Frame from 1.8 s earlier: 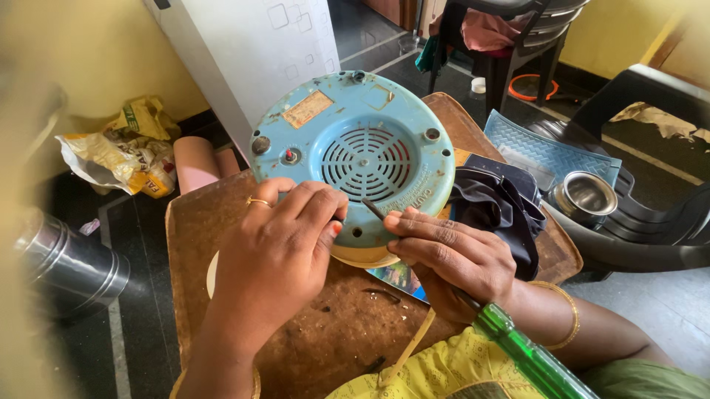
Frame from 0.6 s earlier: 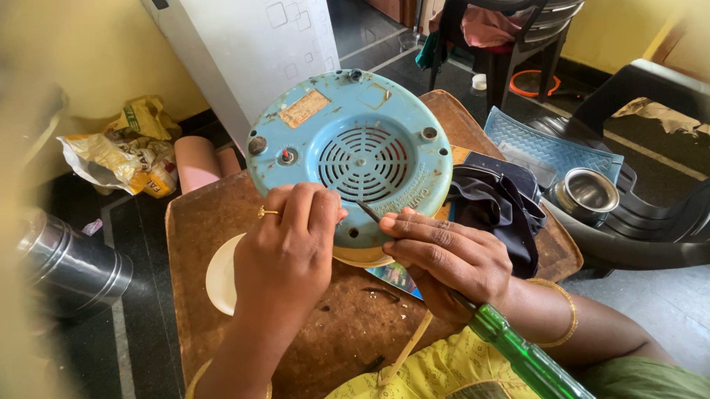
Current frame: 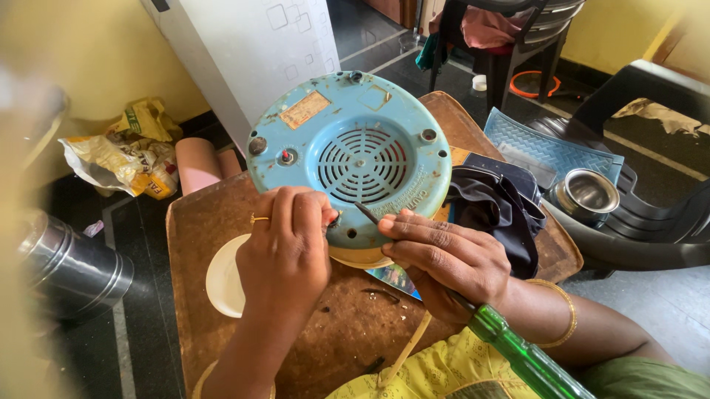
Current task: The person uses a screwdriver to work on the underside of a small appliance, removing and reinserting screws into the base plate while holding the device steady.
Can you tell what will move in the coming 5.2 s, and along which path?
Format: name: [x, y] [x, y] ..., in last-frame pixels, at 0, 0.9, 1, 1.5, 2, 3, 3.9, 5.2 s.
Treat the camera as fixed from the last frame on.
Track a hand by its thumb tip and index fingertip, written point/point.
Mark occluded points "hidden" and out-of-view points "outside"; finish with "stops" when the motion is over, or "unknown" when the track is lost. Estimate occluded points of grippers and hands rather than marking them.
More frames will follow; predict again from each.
left hand: [322, 210]/[319, 209] [324, 226]/[319, 211] [323, 224]/[320, 214] [322, 225]/[317, 216] [312, 219]/[325, 203] [334, 206]/[329, 202] [295, 266]/[309, 254] [265, 274]/[268, 268]

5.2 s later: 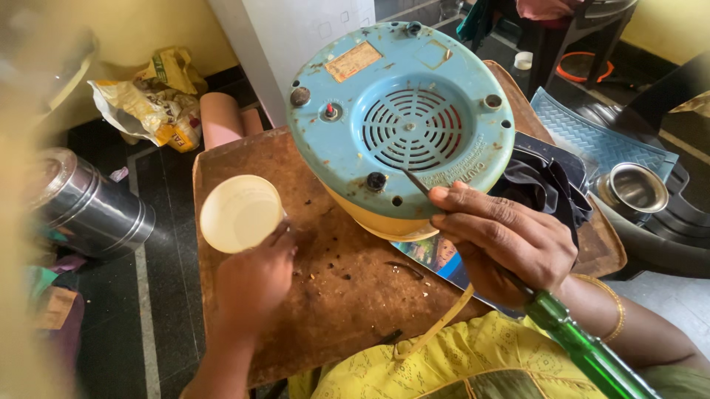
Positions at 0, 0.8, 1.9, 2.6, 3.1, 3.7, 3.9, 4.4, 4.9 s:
green-handled screwdriver: [544, 308] [584, 159] [531, 287] [510, 306] [486, 326] [556, 278] [565, 260] [552, 263] [494, 322]
left hand: [287, 242]/[289, 236] [362, 196]/[369, 165] [360, 191]/[367, 173] [367, 190]/[371, 171] [369, 191]/[373, 174] [363, 193]/[364, 177] stops
right hand: [445, 219]/[448, 209] [443, 182]/[438, 178] [410, 217]/[401, 203] [407, 229]/[397, 197] [410, 236]/[394, 208] [423, 213]/[414, 198] [433, 217]/[412, 201] [411, 208]/[401, 207] [402, 241]/[389, 207]

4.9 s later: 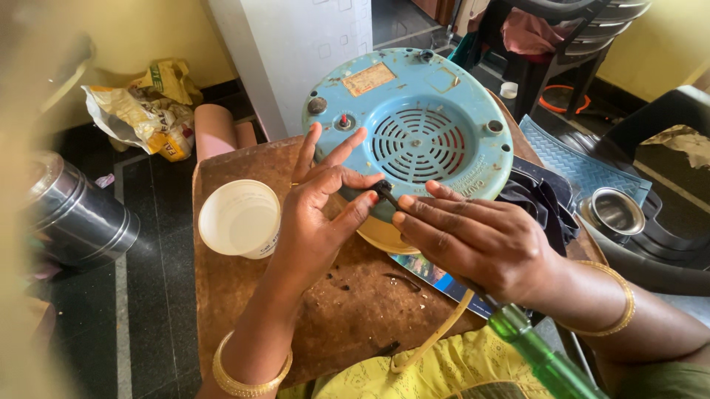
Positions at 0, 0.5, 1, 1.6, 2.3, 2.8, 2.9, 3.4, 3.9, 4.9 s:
green-handled screwdriver: [506, 321] [497, 319] [505, 310] [567, 265] [558, 266] [557, 271] [559, 271] [556, 275] [588, 230] [576, 179]
left hand: [372, 199]/[377, 188] [372, 197]/[375, 187] [372, 198]/[375, 184] [386, 194]/[383, 182] [371, 182]/[372, 176] [320, 198]/[310, 199] [324, 209]/[317, 217] [319, 198]/[301, 210] [380, 194]/[374, 170] [384, 202]/[381, 183]
right hand: [418, 245]/[407, 212] [420, 239]/[400, 212] [413, 233]/[399, 216] [437, 208]/[434, 189] [439, 200]/[436, 182] [440, 200]/[440, 182] [440, 200]/[440, 182] [439, 205]/[439, 185] [445, 207]/[450, 189] [439, 196]/[440, 186]

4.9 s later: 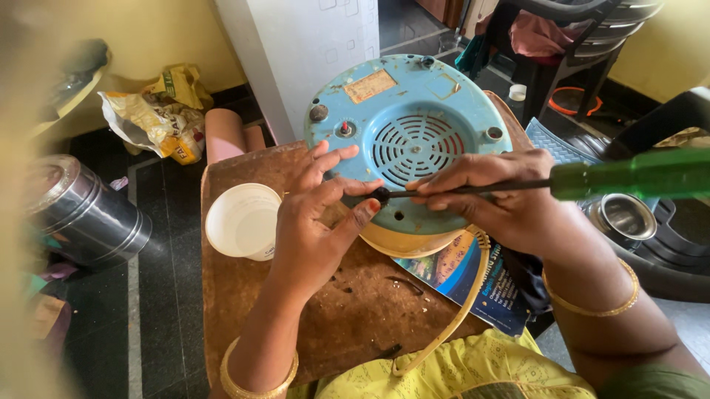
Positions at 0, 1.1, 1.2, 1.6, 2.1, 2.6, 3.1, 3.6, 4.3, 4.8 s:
green-handled screwdriver: [567, 182] [513, 304] [522, 296] [537, 270] [547, 246] [543, 254] [570, 241] [572, 247] stops
left hand: [380, 205]/[377, 186] [377, 201]/[377, 183] [378, 201]/[375, 183] [378, 200]/[375, 183] [378, 198]/[372, 184] [375, 201]/[371, 187] [376, 201]/[385, 174] [382, 201]/[385, 180] [395, 196]/[388, 177] [381, 185]/[370, 183]
right hand: [433, 199]/[433, 189] [411, 243]/[401, 216] [418, 241]/[405, 217] [421, 229]/[405, 208] [428, 218]/[412, 199] [429, 229]/[412, 214] [447, 205]/[440, 196] stops

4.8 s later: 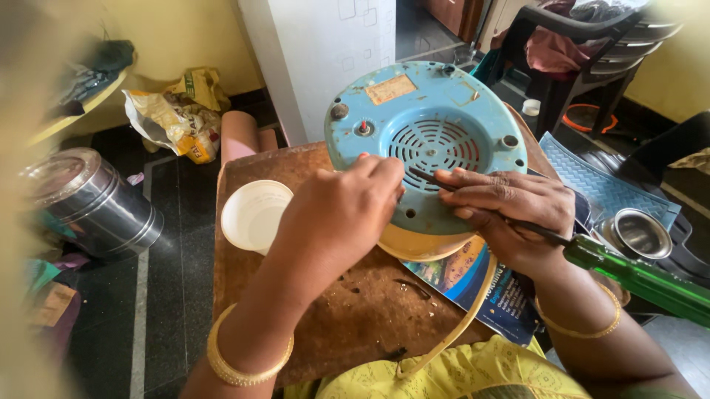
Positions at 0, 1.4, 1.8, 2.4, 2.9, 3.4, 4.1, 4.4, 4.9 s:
green-handled screwdriver: [579, 250] [577, 243] [576, 244] [574, 244] [575, 247] [572, 245] [578, 245] [603, 224] [640, 173]
left hand: [393, 183]/[383, 181] [387, 189]/[388, 185] [394, 195]/[389, 194] [346, 236]/[328, 237] [324, 247]/[327, 238] [317, 242]/[325, 229] [334, 235]/[339, 221] [373, 198]/[375, 180] [386, 203]/[401, 176]
right hand: [458, 207]/[455, 195] [457, 194]/[456, 182] [459, 194]/[460, 183] [459, 194]/[459, 183] [459, 193]/[460, 183] [458, 191]/[461, 182] [461, 185]/[461, 177] [462, 209]/[466, 183] [480, 193]/[474, 185]

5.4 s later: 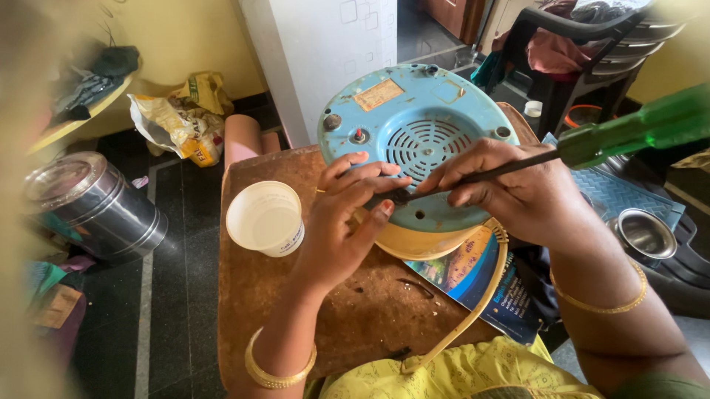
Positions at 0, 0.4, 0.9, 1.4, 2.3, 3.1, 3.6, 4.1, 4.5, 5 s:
green-handled screwdriver: [575, 149] [578, 157] [574, 150] [552, 190] [509, 313] [576, 94] [506, 80] [437, 69] [396, 86] [523, 182]
left hand: [390, 204]/[403, 185] [389, 203]/[402, 185] [406, 234]/[401, 167] [402, 230]/[399, 171] [397, 222]/[401, 169] [405, 235]/[399, 176] [407, 235]/[398, 173] [404, 235]/[394, 174] [400, 234]/[391, 174] [405, 228]/[394, 170]
right hand: [448, 189]/[453, 181] [451, 201]/[446, 191] [447, 195]/[450, 181] [433, 201]/[438, 193] [429, 238]/[423, 216] [453, 158]/[445, 160] [424, 167]/[427, 162] [411, 165]/[406, 164] [396, 176]/[391, 174] [429, 187]/[424, 189]

